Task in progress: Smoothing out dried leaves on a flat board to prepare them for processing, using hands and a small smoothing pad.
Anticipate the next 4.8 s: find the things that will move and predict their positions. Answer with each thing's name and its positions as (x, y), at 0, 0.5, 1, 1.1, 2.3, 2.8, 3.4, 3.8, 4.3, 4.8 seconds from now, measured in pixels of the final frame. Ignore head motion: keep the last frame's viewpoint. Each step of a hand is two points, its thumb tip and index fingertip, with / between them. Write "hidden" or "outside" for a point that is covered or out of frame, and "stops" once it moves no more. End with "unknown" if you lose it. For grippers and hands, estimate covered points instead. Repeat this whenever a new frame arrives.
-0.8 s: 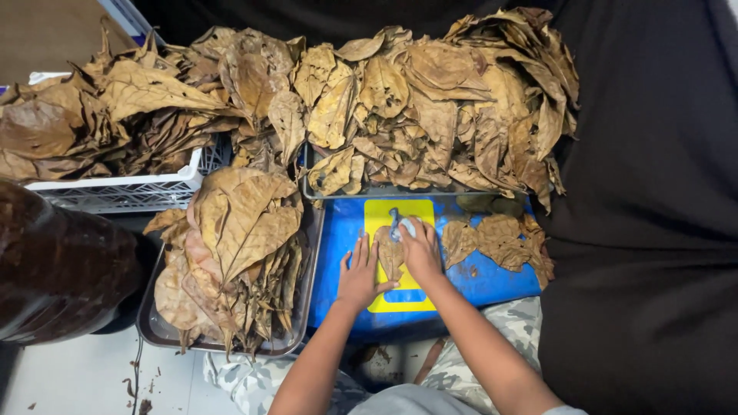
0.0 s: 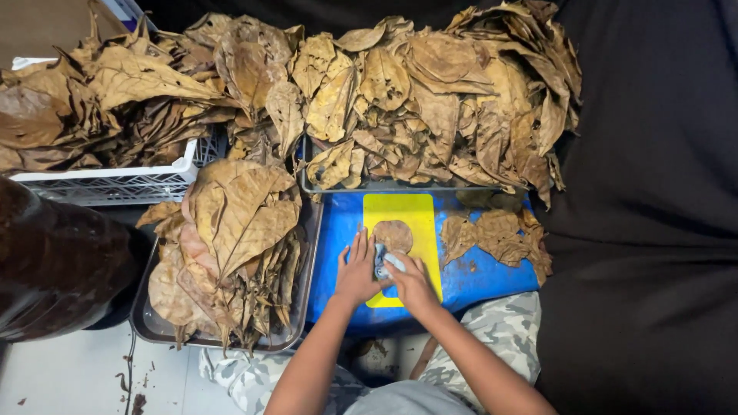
small grey-blue smoothing pad: (387, 263) (384, 219) (413, 204) stops
small rounded tan leaf: (394, 242) (387, 250) (392, 243) (394, 243) (369, 237) (262, 209) (273, 198) stops
pointed brown leaf: (446, 56) (446, 56) (446, 56) (446, 56) (446, 56) (446, 56) (446, 56) (446, 56) (440, 58) (405, 207)
left hand: (394, 280)/(372, 235) (398, 281)/(372, 234) (391, 281)/(379, 238) (391, 275)/(380, 238) (385, 267)/(375, 241) (384, 269)/(376, 246) (388, 266)/(375, 237) stops
right hand: (391, 276)/(382, 264) (382, 229)/(376, 214) (408, 273)/(400, 245) (405, 282)/(398, 256) (387, 243)/(365, 230) (266, 249)/(240, 231) (426, 101)/(425, 94) (452, 90)/(451, 74) (452, 83)/(447, 69) (412, 246)/(406, 228)

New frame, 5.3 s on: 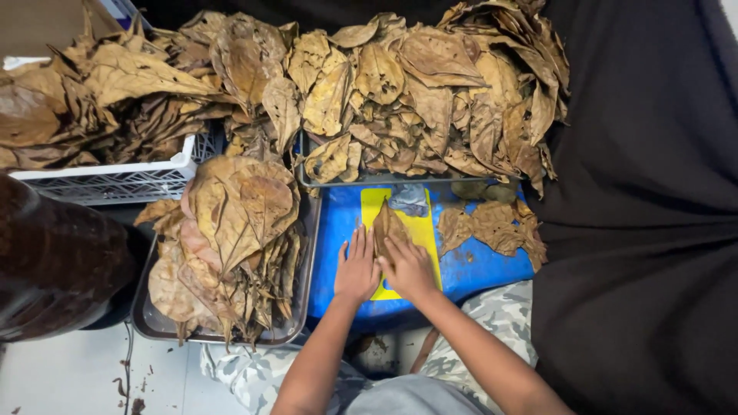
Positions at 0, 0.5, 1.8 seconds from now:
small grey-blue smoothing pad: (408, 199) (401, 197) (380, 237)
right hand: (380, 258)/(386, 240) (409, 205)/(404, 202) (381, 243)/(372, 229)

